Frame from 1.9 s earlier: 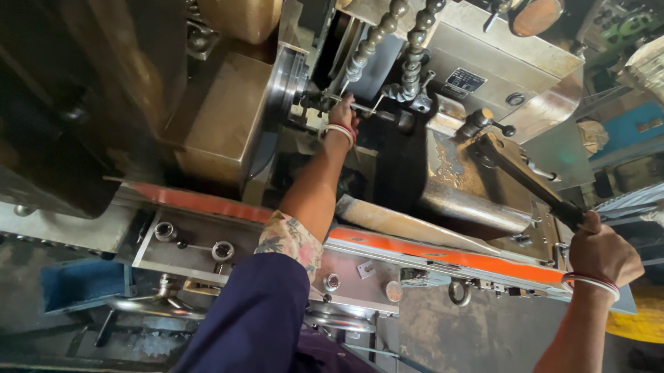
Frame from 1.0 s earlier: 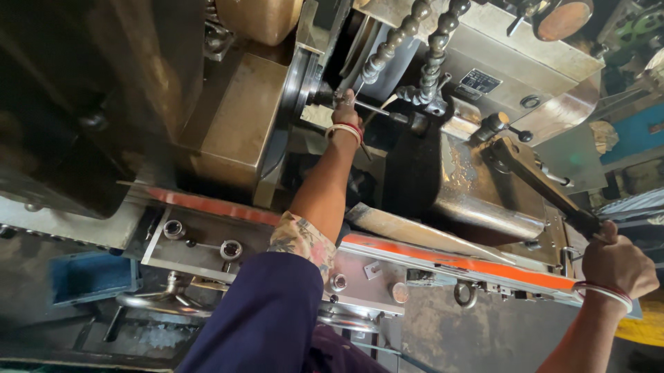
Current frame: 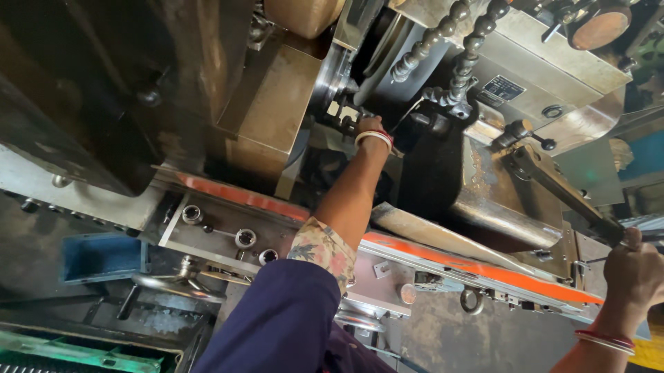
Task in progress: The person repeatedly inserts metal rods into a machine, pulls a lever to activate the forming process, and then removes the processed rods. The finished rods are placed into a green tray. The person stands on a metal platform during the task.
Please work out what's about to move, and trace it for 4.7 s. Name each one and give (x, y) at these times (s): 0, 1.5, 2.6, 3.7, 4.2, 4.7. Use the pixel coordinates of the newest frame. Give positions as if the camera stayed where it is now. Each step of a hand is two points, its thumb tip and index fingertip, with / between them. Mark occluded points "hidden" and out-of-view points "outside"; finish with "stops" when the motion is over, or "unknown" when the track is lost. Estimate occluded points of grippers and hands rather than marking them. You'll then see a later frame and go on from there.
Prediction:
steel rod: (380, 131) (387, 126) (67, 334) outside hidden hidden
steel rod: (392, 148) (407, 110) hidden hidden hidden hidden
steel rod: hidden hidden hidden hidden (95, 355) outside
small metal drive clamp: (349, 119) (371, 94) (25, 321) outside outside outside
left hand: (371, 100)/(375, 102) (399, 98)/(401, 89) (23, 299)/(43, 313) outside outside outside
right hand: (633, 239)/(628, 257) (408, 288)/(407, 283) (61, 299)/(80, 319) outside (94, 363)/(91, 357) outside

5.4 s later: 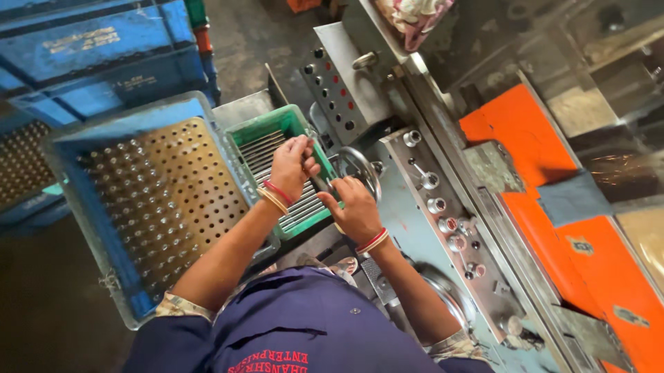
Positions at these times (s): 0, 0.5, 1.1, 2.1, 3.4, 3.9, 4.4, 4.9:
steel rod: (320, 182) (293, 207) (305, 186) (322, 189) (570, 187) (560, 202) stops
small metal drive clamp: (306, 153) (323, 173) (320, 183) (339, 174) (620, 152) hidden hidden hidden
left hand: (305, 131)/(312, 140) (332, 161)/(329, 178) (329, 161)/(326, 176) (352, 174)/(343, 186) (631, 160)/(628, 160) (590, 206)/(584, 206) (584, 206)/(577, 206) (588, 203)/(582, 202)
right hand: (324, 193)/(332, 190) (344, 192)/(344, 184) (334, 211)/(331, 207) (349, 205)/(359, 223) outside outside outside outside

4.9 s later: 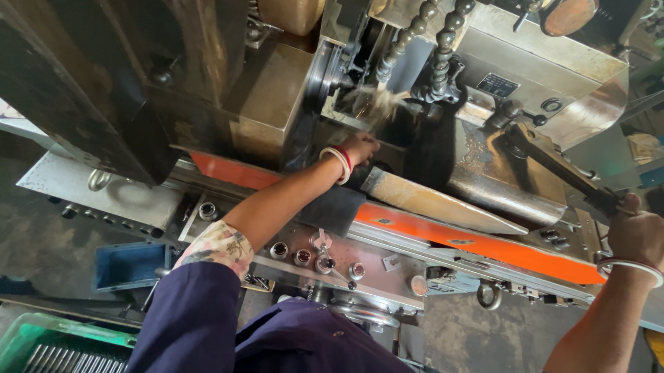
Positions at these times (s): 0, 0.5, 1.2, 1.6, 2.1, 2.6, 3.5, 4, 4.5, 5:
long dark machine lever: (565, 169) (565, 177) (564, 183) (567, 184) (575, 187) (570, 184) (570, 189) (563, 168) hidden hidden
steel rod: hidden (384, 100) (394, 107) (393, 108) (393, 108) (385, 123) (382, 111) (384, 118) (271, 130) (108, 314)
steel rod: (365, 155) (381, 152) (386, 139) (383, 142) (386, 142) (396, 139) (392, 107) (391, 103) hidden hidden
small metal drive clamp: hidden (357, 88) (357, 88) (357, 88) (357, 88) (359, 104) (352, 101) (350, 108) (210, 140) (11, 316)
left hand: (383, 142)/(379, 142) (392, 104)/(396, 106) (381, 84)/(383, 93) (384, 90)/(383, 100) (373, 88)/(385, 94) (375, 108)/(380, 104) (368, 92)/(368, 89) (385, 89)/(389, 88) (287, 139)/(272, 128) (71, 271)/(85, 290)
right hand: (632, 201)/(627, 225) (632, 209)/(633, 237) (634, 216)/(637, 244) (639, 220)/(641, 248) (646, 225)/(645, 249) (638, 227)/(637, 252) (642, 223)/(639, 252) (608, 240)/(632, 234) (229, 245)/(227, 228) (147, 267)/(156, 275)

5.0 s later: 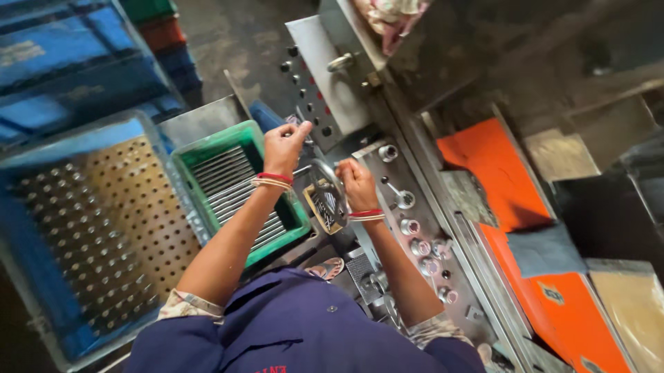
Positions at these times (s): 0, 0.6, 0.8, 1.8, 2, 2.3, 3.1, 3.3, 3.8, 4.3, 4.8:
blue crate with perforated board: (99, 238) (99, 238) (99, 238) (99, 238) (99, 238) (99, 238) (120, 229) (131, 228) (52, 238) (53, 227) (84, 213)
steel rod: (299, 171) (250, 197) (221, 199) (236, 201) (226, 206) (178, 241) hidden hidden hidden hidden hidden
small metal drive clamp: (289, 132) (241, 145) (225, 161) (228, 210) (239, 231) stops
left hand: (306, 124)/(300, 142) (269, 137)/(264, 155) (241, 147)/(240, 163) (249, 217)/(243, 200) (240, 216)/(235, 206) (189, 244)/(185, 236) (96, 132)/(82, 117) (109, 139)/(91, 133) outside (6, 302)/(18, 307) (158, 251)/(152, 268)
right hand: (342, 162)/(338, 171) (278, 155)/(282, 170) (257, 170)/(267, 175) (244, 187)/(232, 200) (242, 210)/(240, 207) (229, 193)/(213, 176) (223, 276)/(220, 265) (216, 304)/(204, 295) (181, 220)/(179, 221) (70, 265)/(70, 249) (193, 264)/(191, 259)

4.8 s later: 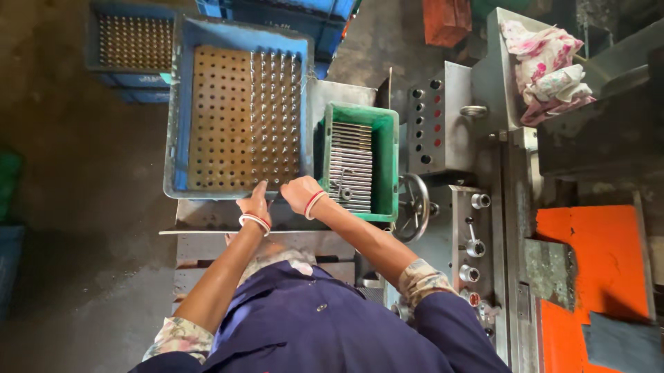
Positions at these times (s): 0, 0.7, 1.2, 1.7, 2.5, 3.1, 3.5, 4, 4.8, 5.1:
blue crate with perforated board: (244, 114) (258, 114) (255, 118) (260, 120) stops
steel rod: hidden hidden hidden hidden (299, 189) (307, 182) (353, 160) (397, 182) (411, 190) (401, 192)
small metal drive clamp: (344, 193) (344, 193) (345, 177) (381, 185) (267, 141) (288, 145) (356, 150) (387, 171) (418, 188) (420, 196)
left hand: (264, 174)/(244, 186) (269, 174)/(265, 181) (283, 198)/(267, 200) (354, 188)/(353, 185) (279, 139)/(278, 139) (285, 130)/(296, 132) (346, 139)/(364, 146) (388, 160)/(398, 167) (434, 199)/(425, 187) (427, 197)/(414, 203)
right hand: (290, 198)/(289, 194) (292, 201)/(290, 195) (329, 175)/(343, 179) (386, 163)/(382, 168) (298, 193)/(297, 187) (307, 186)/(309, 187) (363, 158)/(363, 153) (411, 196)/(415, 198) (431, 228)/(418, 236) (429, 235)/(432, 227)

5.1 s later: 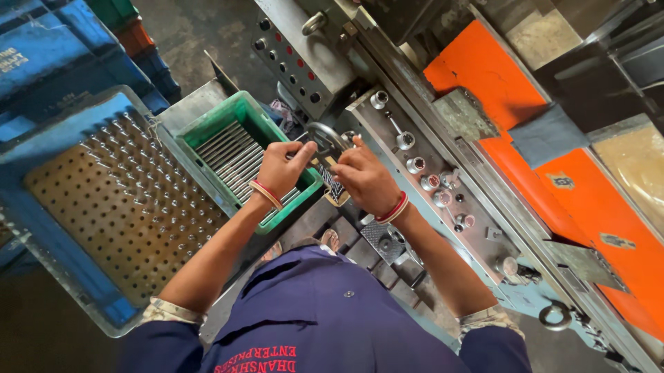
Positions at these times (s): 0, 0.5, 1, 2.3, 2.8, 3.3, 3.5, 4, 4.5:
steel rod: hidden hidden hidden (574, 105) (561, 102) (581, 104) (579, 102) (581, 102) (556, 109)
steel rod: (290, 161) (298, 189) (407, 157) (574, 141) (561, 128) (602, 102) (602, 103) (601, 104) (596, 105)
small metal drive clamp: hidden hidden hidden (551, 85) (545, 86) (549, 90) (545, 90) (547, 90) (538, 89)
small metal drive clamp: (303, 154) (326, 169) (417, 130) hidden hidden (577, 82) (574, 81) (573, 81) (569, 79)
left hand: (313, 146)/(310, 159) (331, 155)/(325, 174) (428, 102)/(426, 118) (588, 84)/(588, 92) (573, 82)/(573, 92) (591, 73)/(594, 71) (587, 72)/(590, 69) (587, 72)/(588, 69) (573, 133)/(570, 120)
right hand: (337, 178)/(334, 170) (336, 186)/(340, 189) (495, 167)/(491, 178) outside outside outside outside outside outside

